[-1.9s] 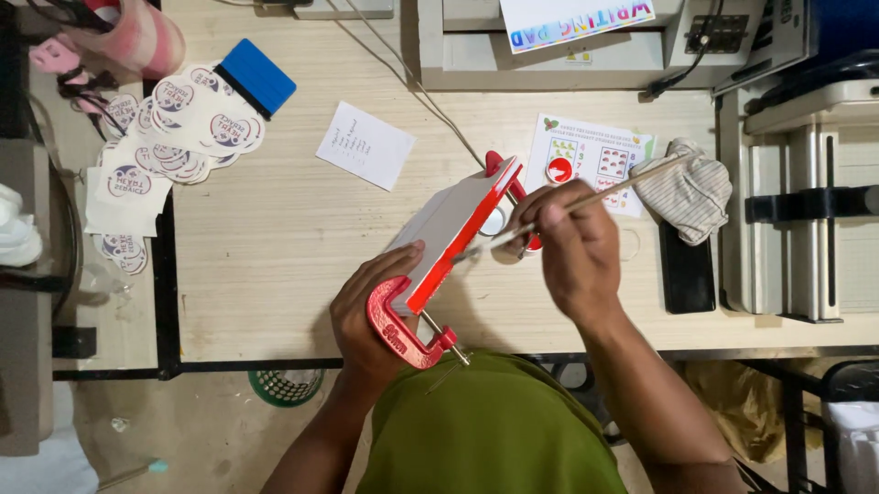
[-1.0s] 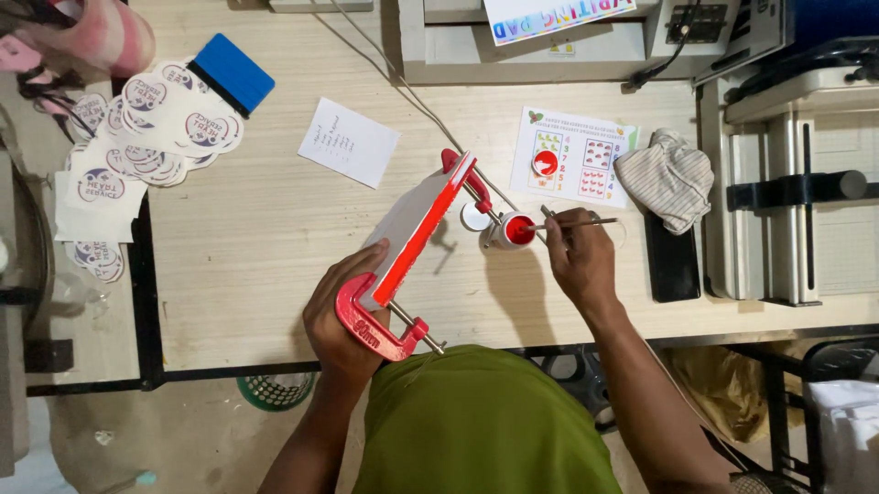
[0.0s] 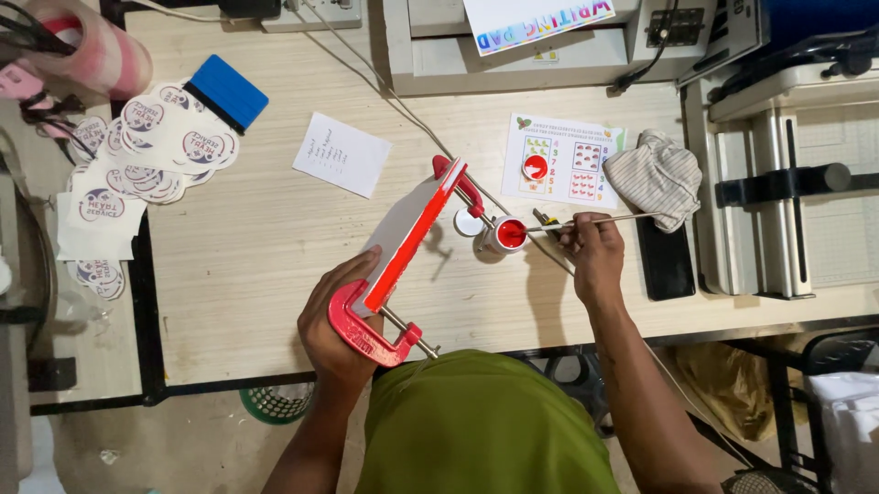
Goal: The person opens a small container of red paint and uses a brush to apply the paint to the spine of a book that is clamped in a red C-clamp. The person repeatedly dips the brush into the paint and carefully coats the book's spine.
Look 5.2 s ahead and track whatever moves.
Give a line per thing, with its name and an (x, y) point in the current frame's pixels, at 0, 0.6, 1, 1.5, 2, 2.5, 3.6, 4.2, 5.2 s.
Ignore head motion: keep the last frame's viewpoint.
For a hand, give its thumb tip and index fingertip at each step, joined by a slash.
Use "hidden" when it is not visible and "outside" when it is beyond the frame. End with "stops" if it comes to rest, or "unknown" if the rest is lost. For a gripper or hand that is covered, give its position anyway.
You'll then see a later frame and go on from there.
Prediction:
book clamped in red C-clamps: (408, 237) (406, 235) (406, 235) (408, 234) (407, 235) (407, 235) (418, 248) (423, 249) (436, 242)
long thin paintbrush: (588, 222) (591, 222) (574, 222) (567, 217) (576, 220) (578, 224) (600, 167) (585, 153) (592, 163)
left hand: (371, 294)/(369, 257) (380, 287)/(369, 256) (373, 292)/(369, 255) (379, 289)/(370, 255) (381, 289)/(370, 257) (377, 288)/(370, 255) (382, 300)/(380, 266) (386, 300)/(383, 266) (407, 295)/(400, 255)
right hand: (584, 215)/(578, 218) (592, 218)/(588, 215) (579, 222)/(577, 213) (575, 209)/(566, 216) (583, 206)/(577, 217) (580, 223)/(576, 220) (577, 171)/(572, 170) (552, 159)/(551, 160) (562, 167)/(562, 168)

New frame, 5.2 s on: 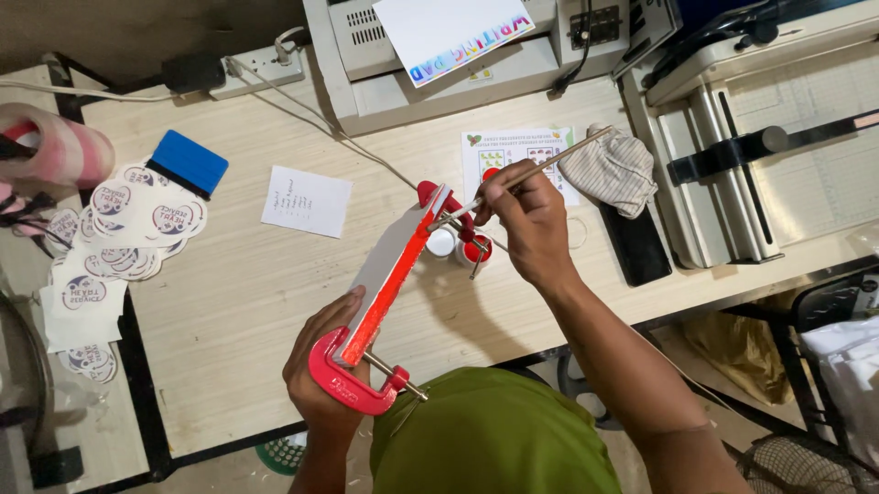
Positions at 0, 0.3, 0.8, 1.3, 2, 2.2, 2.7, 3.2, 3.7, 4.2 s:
long thin paintbrush: (522, 178) (546, 175) (543, 170) (554, 154) (551, 152) (538, 162) (536, 141) (532, 143) stops
right hand: (496, 186)/(497, 187) (518, 183)/(518, 182) (515, 179)/(516, 180) (528, 164)/(527, 165) (524, 160)/(525, 162) (516, 167)/(517, 170) (515, 140)/(515, 152) stops

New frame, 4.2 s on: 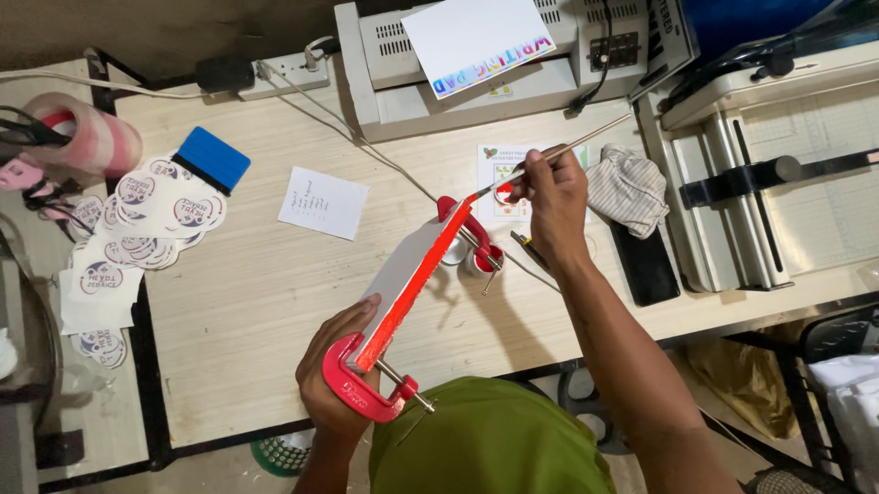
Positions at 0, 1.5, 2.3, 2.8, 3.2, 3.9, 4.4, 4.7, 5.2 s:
book clamped in red C-clamps: (404, 288) (381, 279) (389, 278) (393, 278) (392, 278) (393, 278) (402, 284) stops
long thin paintbrush: (548, 158) (518, 246) (545, 246) (542, 250) (553, 256) (561, 240) (551, 174) (544, 165) (545, 165)
left hand: (383, 340)/(368, 308) (350, 343)/(345, 303) (363, 334)/(354, 301) (365, 334)/(359, 297) (365, 333)/(356, 299) (366, 332)/(359, 299) (372, 341)/(365, 304) (379, 339)/(368, 306) (384, 336)/(368, 305)
right hand: (535, 155)/(533, 165) (497, 249)/(509, 252) (544, 243)/(537, 244) (540, 240)/(540, 253) (551, 256)/(545, 251) (563, 234)/(555, 239) (543, 167)/(539, 177) (532, 158)/(530, 170) (535, 156)/(532, 171)

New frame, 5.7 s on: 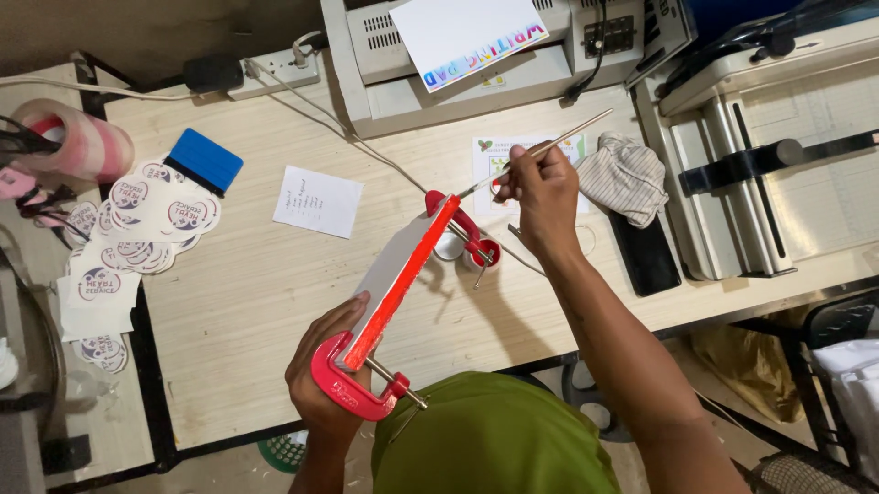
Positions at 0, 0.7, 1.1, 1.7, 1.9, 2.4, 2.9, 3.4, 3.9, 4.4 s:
long thin paintbrush: (536, 154) (533, 157) (531, 160) (545, 146) (534, 156) (539, 151) (540, 155) (522, 186) (512, 189) (503, 220)
right hand: (521, 147)/(519, 162) (518, 151)/(518, 165) (513, 154)/(515, 169) (532, 137)/(534, 154) (518, 151)/(520, 167) (525, 143)/(525, 158) (519, 152)/(521, 169) (509, 187)/(507, 193) (495, 198)/(494, 203) (478, 230)/(476, 235)

